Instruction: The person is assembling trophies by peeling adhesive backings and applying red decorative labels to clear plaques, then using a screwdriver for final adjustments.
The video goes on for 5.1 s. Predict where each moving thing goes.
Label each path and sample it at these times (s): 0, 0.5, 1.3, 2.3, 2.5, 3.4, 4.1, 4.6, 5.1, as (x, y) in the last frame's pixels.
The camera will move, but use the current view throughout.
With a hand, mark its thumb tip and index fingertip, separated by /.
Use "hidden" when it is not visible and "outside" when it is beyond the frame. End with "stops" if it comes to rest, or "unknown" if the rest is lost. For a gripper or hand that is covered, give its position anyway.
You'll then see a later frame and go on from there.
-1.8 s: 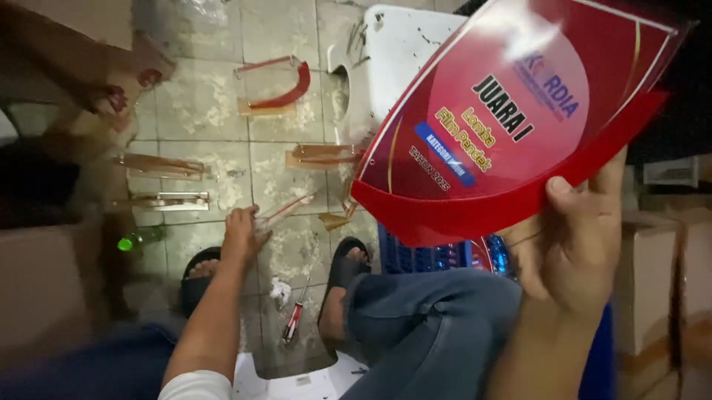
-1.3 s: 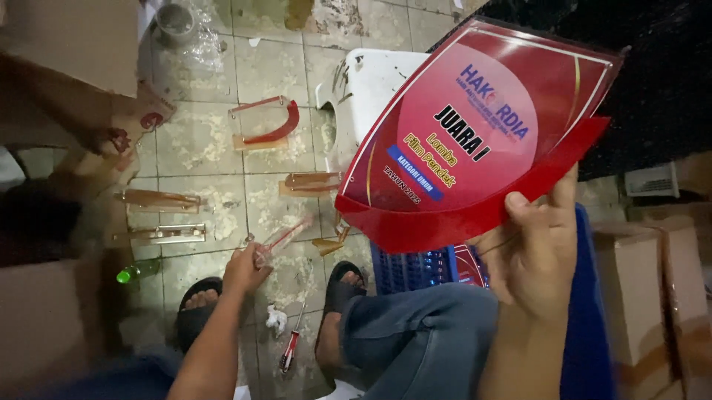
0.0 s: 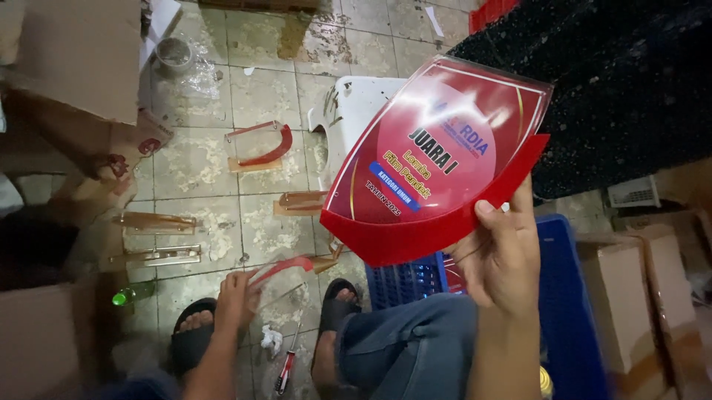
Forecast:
red printed JUARA I plaque panel: (436, 161) (446, 155) (447, 200) outside outside outside outside outside outside
clear acrylic trophy stand with red curved stripe: (278, 282) (273, 278) (292, 276) outside outside outside outside outside outside
left hand: (257, 294)/(255, 270) (254, 293)/(255, 272) (266, 314)/(277, 292) outside outside outside outside outside outside
right hand: (484, 201)/(502, 145) (482, 207)/(518, 148) (522, 226)/(515, 196) outside outside outside/(486, 378) outside/(471, 363) outside/(453, 366) outside/(448, 361)

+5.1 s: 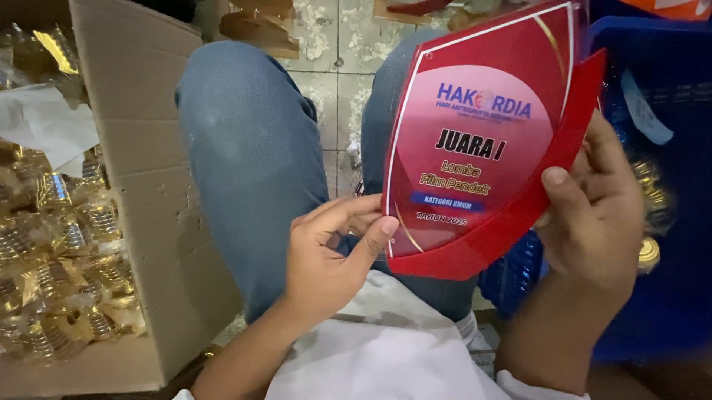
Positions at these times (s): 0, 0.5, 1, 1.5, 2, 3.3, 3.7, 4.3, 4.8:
red printed JUARA I plaque panel: (484, 144) (477, 146) (462, 151) (458, 145) (456, 142) (455, 139) (454, 139) (449, 142) (444, 147)
clear acrylic trophy stand with red curved stripe: (434, 198) (438, 191) (445, 175) (449, 166) (448, 164) (449, 159) (449, 157) (446, 150) (442, 154)
left hand: (385, 230)/(384, 197) (387, 216)/(384, 190) (381, 213)/(376, 177) (383, 208)/(377, 165) (381, 209)/(378, 167) (383, 206)/(377, 170) (382, 207)/(372, 170) (384, 213)/(365, 168) (382, 219)/(360, 177)
right hand: (552, 172)/(568, 101) (532, 173)/(553, 136) (526, 160)/(540, 121) (520, 155)/(537, 116) (523, 149)/(541, 104) (517, 147)/(544, 97) (514, 146)/(540, 105) (509, 52)/(516, 22) (522, 50)/(521, 14)

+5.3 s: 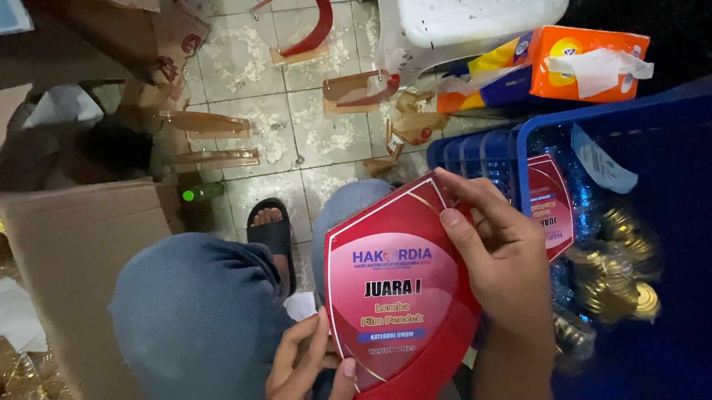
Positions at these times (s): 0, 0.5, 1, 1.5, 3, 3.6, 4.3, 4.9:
left hand: (352, 362)/(325, 309) (350, 362)/(325, 311) (358, 371)/(323, 309) (354, 370)/(325, 313) (351, 379)/(334, 319) (355, 369)/(324, 315) (341, 369)/(319, 320) (332, 358)/(317, 321)
right hand: (449, 214)/(440, 172) (449, 211)/(432, 166) (452, 212)/(445, 180) (452, 213)/(443, 178) (451, 232)/(451, 187) (443, 225)/(446, 186) (445, 223)/(447, 190) (439, 223)/(440, 190)

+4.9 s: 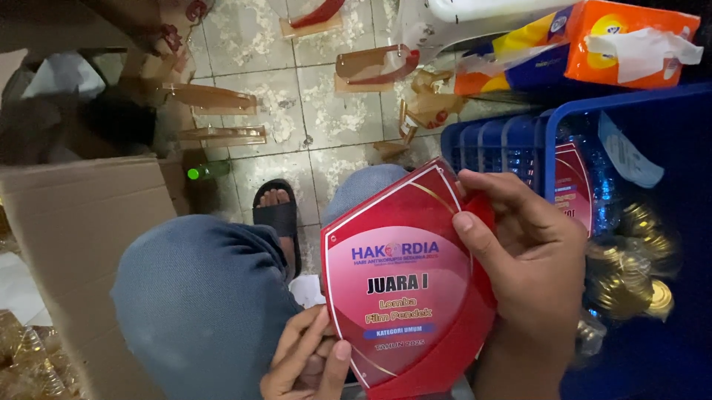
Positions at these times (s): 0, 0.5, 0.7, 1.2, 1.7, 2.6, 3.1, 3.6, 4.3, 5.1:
left hand: (340, 347)/(325, 308) (323, 267)/(318, 241) (331, 253)/(321, 221) (333, 257)/(330, 230) (334, 273)/(332, 252) (334, 275)/(316, 237) (333, 272)/(313, 236) (331, 277)/(311, 241) (333, 278)/(315, 242) (329, 272)/(320, 240)
right hand: (463, 214)/(465, 177) (465, 218)/(470, 181) (465, 217)/(470, 179) (472, 219)/(470, 182) (474, 224)/(475, 187) (467, 218)/(485, 176) (463, 216)/(479, 180) (463, 217)/(475, 176) (466, 219)/(470, 183) (470, 221)/(478, 180)

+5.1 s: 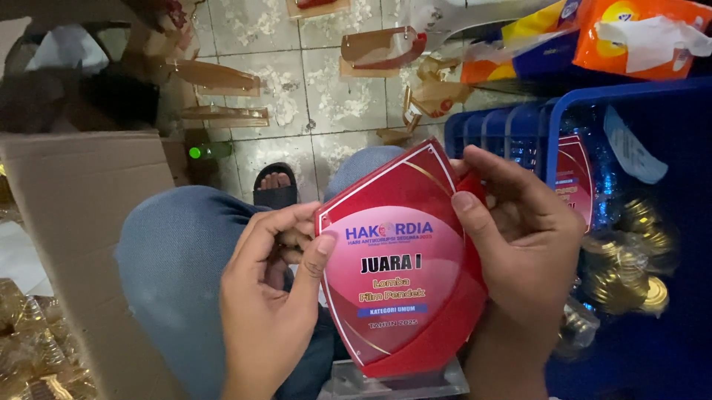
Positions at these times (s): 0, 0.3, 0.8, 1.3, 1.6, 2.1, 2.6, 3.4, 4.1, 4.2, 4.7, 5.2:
clear acrylic trophy stand with red curved stripe: (397, 276) (398, 275) (398, 274) (394, 275) (394, 274) (395, 275) (395, 272) (398, 274) (399, 275) (399, 276) (402, 276) (412, 275)
right hand: (467, 195)/(477, 154) (461, 193)/(476, 156) (464, 193)/(474, 152) (456, 192)/(465, 155) (456, 190)/(464, 156) (457, 197)/(461, 149) (463, 194)/(467, 158) (459, 198)/(474, 159) (461, 198)/(477, 162) (460, 197)/(476, 162) (460, 197)/(480, 160) (463, 226)/(488, 175)

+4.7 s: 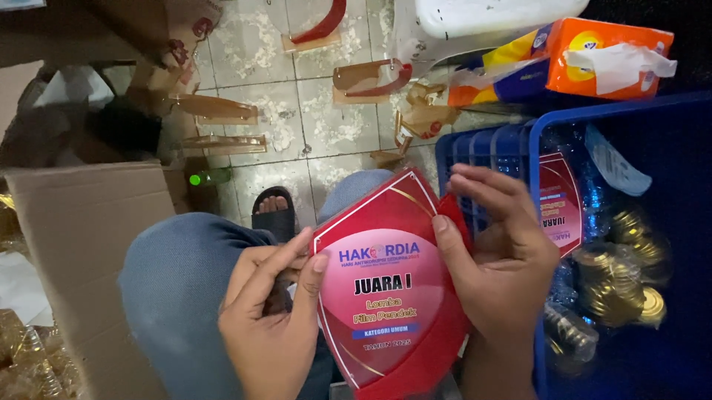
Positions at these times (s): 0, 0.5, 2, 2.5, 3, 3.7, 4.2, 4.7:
clear acrylic trophy stand with red curved stripe: (390, 294) (401, 294) (385, 295) (387, 296) (393, 293) (377, 299) (382, 296) (383, 293)
left hand: (316, 268)/(301, 232) (312, 250)/(295, 231) (321, 303)/(284, 261) (337, 314)/(304, 263) (340, 313)/(309, 262) (323, 313)/(305, 239) (325, 308)/(304, 229) (341, 301)/(314, 223)
right hand: (443, 217)/(458, 183) (447, 245)/(469, 196) (441, 284)/(459, 238) (446, 276)/(463, 237) (448, 271)/(471, 234) (437, 277)/(471, 231) (446, 267)/(474, 230) (447, 274)/(467, 230)

